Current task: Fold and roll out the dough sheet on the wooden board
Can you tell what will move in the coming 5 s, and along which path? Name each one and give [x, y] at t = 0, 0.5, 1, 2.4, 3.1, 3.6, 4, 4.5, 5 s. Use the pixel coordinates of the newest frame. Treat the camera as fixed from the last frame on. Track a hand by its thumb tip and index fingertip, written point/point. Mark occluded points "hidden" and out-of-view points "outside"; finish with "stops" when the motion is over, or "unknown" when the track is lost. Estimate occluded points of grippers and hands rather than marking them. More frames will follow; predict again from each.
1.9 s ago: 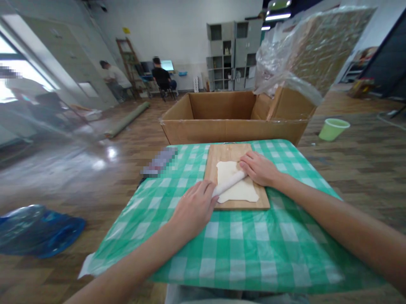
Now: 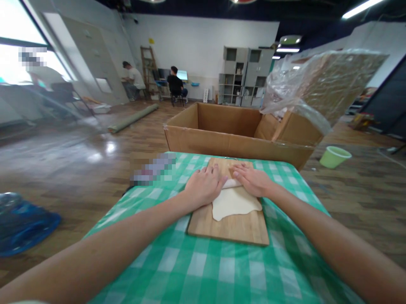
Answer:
pale dough sheet: [235, 200] [234, 197] [234, 195] [233, 194] [234, 195] [224, 185] [223, 206] [223, 203] [222, 198]
light wooden rolling pin: [229, 183] [227, 179] [227, 179] [225, 176] [246, 196] [257, 181] [245, 178] [228, 188] [231, 178]
left hand: [227, 179]/[219, 167] [220, 174]/[223, 170] [225, 175]/[221, 166] [219, 164]/[218, 162] [220, 187]/[215, 184] [216, 179]/[208, 184] [253, 253]/[251, 256] [217, 183]/[219, 173] [224, 170]/[227, 166]
right hand: [235, 175]/[231, 168] [231, 168]/[227, 164] [234, 171]/[231, 165] [231, 169]/[229, 162] [278, 212]/[272, 207] [271, 204]/[274, 208] [255, 196]/[260, 202] [237, 198]/[242, 190] [241, 178]/[238, 176]

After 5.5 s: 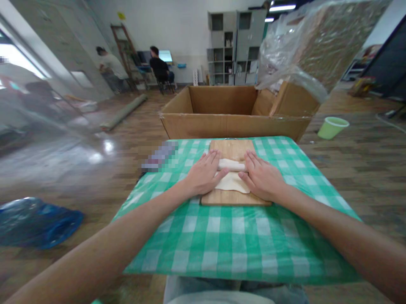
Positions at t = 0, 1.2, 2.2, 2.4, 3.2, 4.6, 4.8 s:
pale dough sheet: [230, 178] [227, 175] [226, 174] [225, 171] [239, 172] [234, 180] [235, 176]
light wooden rolling pin: [231, 166] [231, 155] [232, 145] [235, 146] [266, 167] [263, 176] [263, 176]
left hand: [227, 169]/[221, 153] [223, 151]/[226, 145] [209, 177]/[204, 176] [206, 165]/[207, 164] [229, 156]/[230, 162] [222, 150]/[224, 162] [219, 149]/[223, 160]
right hand: [240, 173]/[244, 156] [238, 149]/[237, 147] [241, 154]/[244, 153] [244, 153]/[248, 155] [265, 154]/[264, 155] [224, 150]/[234, 160] [227, 147]/[236, 156]

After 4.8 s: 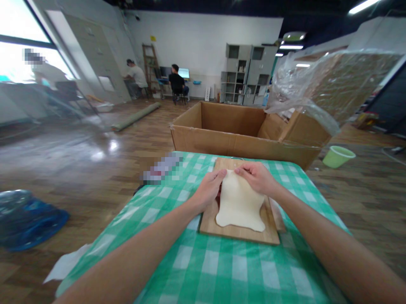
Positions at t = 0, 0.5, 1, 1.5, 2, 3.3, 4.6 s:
pale dough sheet: [240, 202] [238, 202] [236, 200] [231, 191] [228, 186] [228, 178] [232, 180]
left hand: [227, 171]/[229, 182] [237, 180]/[236, 181] [232, 175]/[229, 186] [230, 173]/[227, 179] [229, 173]/[227, 168] [228, 170]/[226, 166] [237, 192]/[232, 189]
right hand: [235, 170]/[243, 180] [232, 172]/[240, 182] [234, 169]/[241, 181] [238, 188]/[239, 186] [235, 167]/[232, 171] [229, 170]/[229, 170] [234, 195]/[229, 185]

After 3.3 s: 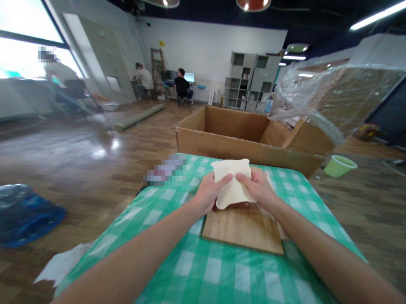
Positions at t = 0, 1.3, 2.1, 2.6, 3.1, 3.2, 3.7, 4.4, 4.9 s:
pale dough sheet: [233, 182] [236, 185] [246, 201] [244, 185] [241, 196] [241, 195] [244, 197] [247, 203] [242, 202]
light wooden rolling pin: [273, 187] [273, 187] [273, 187] [273, 187] [273, 187] [273, 187] [273, 187] [282, 187] [244, 197]
left hand: [233, 174]/[231, 170] [241, 198]/[236, 194] [242, 224]/[242, 210] [233, 186]/[231, 189] [226, 207]/[230, 206] [230, 202]/[232, 204] [238, 165]/[236, 171] [230, 219]/[235, 205] [233, 191]/[231, 179]
right hand: [234, 175]/[234, 175] [238, 200]/[233, 190] [253, 220]/[251, 210] [251, 189]/[254, 193] [248, 225]/[249, 220] [250, 218]/[249, 219] [265, 170]/[265, 177] [292, 208]/[295, 215] [259, 202]/[259, 196]

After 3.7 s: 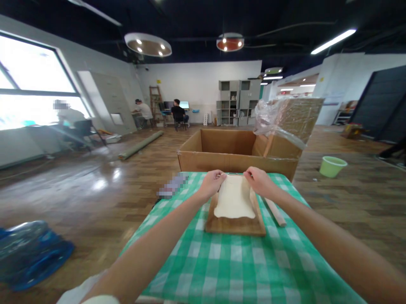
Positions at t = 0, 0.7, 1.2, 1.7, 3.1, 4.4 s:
pale dough sheet: [234, 198] [236, 201] [235, 203] [236, 205] stops
light wooden rolling pin: [272, 207] [261, 186] [230, 194] [233, 180] [230, 175] [231, 176]
left hand: [226, 174]/[226, 178] [224, 214]/[228, 204] [226, 195]/[225, 186] unknown
right hand: [247, 175]/[248, 181] [273, 202]/[278, 208] [247, 201]/[248, 197] [243, 176]/[242, 175] unknown

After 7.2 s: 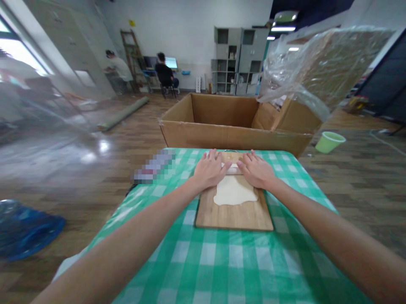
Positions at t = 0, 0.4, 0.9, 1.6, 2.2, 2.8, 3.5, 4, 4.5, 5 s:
light wooden rolling pin: [233, 170] [235, 183] [234, 170] [234, 169] [234, 190] [228, 183] [235, 208] [234, 199] [233, 174] [233, 178]
left hand: [230, 163]/[221, 154] [238, 200]/[225, 176] [234, 167]/[221, 153] [232, 165]/[221, 161] [232, 208]/[220, 181] unknown
right hand: [239, 164]/[243, 156] [243, 193]/[251, 173] [240, 162]/[242, 157] [240, 165]/[240, 158] [249, 203]/[246, 184] [236, 174]/[235, 164] [243, 220]/[244, 193] [239, 198]/[238, 179] unknown

